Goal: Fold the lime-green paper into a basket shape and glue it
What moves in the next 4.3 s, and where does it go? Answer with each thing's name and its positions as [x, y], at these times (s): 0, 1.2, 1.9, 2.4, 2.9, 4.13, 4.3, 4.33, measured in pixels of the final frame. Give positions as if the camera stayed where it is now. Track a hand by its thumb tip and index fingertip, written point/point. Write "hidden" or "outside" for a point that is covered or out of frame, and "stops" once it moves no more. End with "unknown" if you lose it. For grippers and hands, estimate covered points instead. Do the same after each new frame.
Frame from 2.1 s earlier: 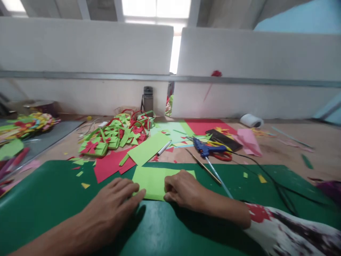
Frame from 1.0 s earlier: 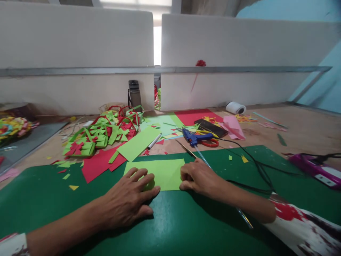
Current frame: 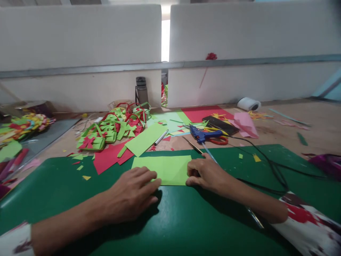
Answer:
left hand: [154, 194]/[159, 183] [168, 197]/[167, 195] [167, 196]/[167, 195] [167, 195]/[167, 194] [172, 188]/[167, 182] [150, 186]/[142, 188] [145, 185]/[137, 188] [145, 185]/[136, 188]
right hand: [187, 181]/[193, 180] [172, 184]/[182, 181] [190, 183]/[203, 182] [204, 183]/[217, 185] [191, 181]/[187, 181] [189, 179]/[192, 183] stops

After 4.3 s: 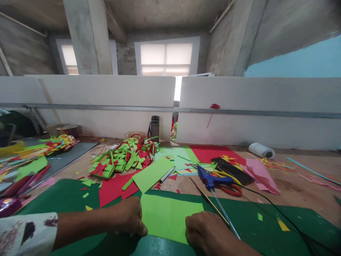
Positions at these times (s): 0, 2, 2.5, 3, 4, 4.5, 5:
folded lime-green paper sheet: [170, 217] [161, 215] [159, 213] [160, 215] [158, 213] stops
left hand: [143, 232]/[133, 234] [169, 243]/[166, 234] [153, 228]/[159, 225] [161, 251]/[164, 245] outside/[167, 255] outside outside

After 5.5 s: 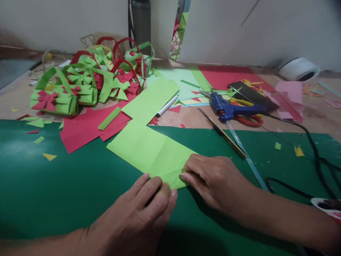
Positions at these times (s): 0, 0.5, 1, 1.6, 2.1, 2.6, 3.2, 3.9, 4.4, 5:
left hand: [165, 220]/[174, 197] [176, 240]/[176, 197] [178, 247]/[176, 196] [171, 223]/[176, 197] [175, 207]/[176, 198] [179, 187]/[172, 187] [183, 191]/[170, 190] unknown
right hand: [184, 172]/[191, 180] [185, 170]/[194, 180] [186, 169]/[194, 179] [185, 168]/[192, 177] [190, 172]/[189, 181] [183, 187]/[183, 172] [187, 182]/[186, 180] [184, 188]/[185, 178] [178, 192]/[186, 180] [195, 192]/[199, 185]

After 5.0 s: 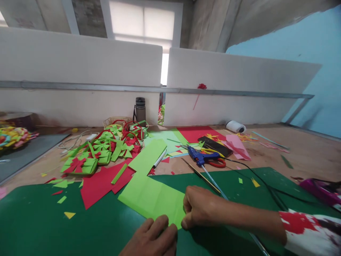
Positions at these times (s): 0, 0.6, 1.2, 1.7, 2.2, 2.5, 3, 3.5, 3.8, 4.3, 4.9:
left hand: [174, 244]/[175, 240] [172, 246]/[175, 237] [168, 238]/[172, 239] unknown
right hand: [188, 230]/[191, 224] [202, 214]/[207, 215] [175, 227]/[180, 219] [178, 223]/[183, 216] [181, 211]/[185, 204] [180, 204]/[186, 200] [181, 231]/[187, 226] [186, 227]/[192, 224] [194, 219]/[202, 216] [182, 218]/[180, 221] [180, 218]/[180, 219]

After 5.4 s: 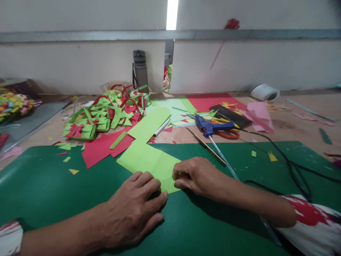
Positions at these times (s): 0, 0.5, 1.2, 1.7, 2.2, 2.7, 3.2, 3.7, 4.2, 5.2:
folded lime-green paper sheet: [152, 164] [152, 165] [158, 167] [150, 169] [152, 170] [154, 169] [158, 175] [160, 177] [158, 174] [163, 168]
left hand: [164, 215]/[168, 201] [166, 220]/[163, 207] outside/[183, 211] [176, 207]/[189, 195] [172, 221]/[186, 196] [160, 214]/[174, 186] [157, 212]/[166, 203] [157, 217]/[168, 205] [157, 214]/[166, 215] [158, 192]/[152, 207]
right hand: [178, 183]/[178, 184] [179, 183]/[177, 183] [189, 158]/[189, 161] [183, 177]/[182, 178] [184, 170]/[183, 175] [178, 177]/[176, 176] [183, 176]/[183, 179] [185, 202]/[185, 211] unknown

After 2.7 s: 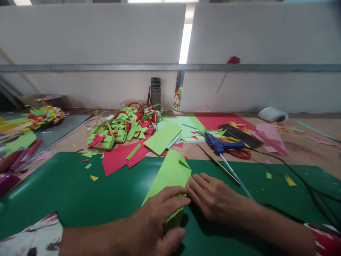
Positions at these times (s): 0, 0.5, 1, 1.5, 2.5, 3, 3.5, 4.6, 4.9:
folded lime-green paper sheet: [169, 183] [173, 189] [175, 191] [173, 188] [176, 183] [176, 182] [177, 182] [176, 185] [175, 187]
left hand: [177, 229]/[191, 200] [177, 225]/[183, 218] [176, 231]/[184, 221] [175, 228]/[182, 232] [173, 207]/[168, 223] [173, 205]/[168, 220] [174, 205]/[169, 220] [165, 202]/[169, 207] [166, 205]/[165, 215]
right hand: [192, 193]/[190, 192] [197, 193]/[196, 196] [201, 221]/[201, 231] unknown

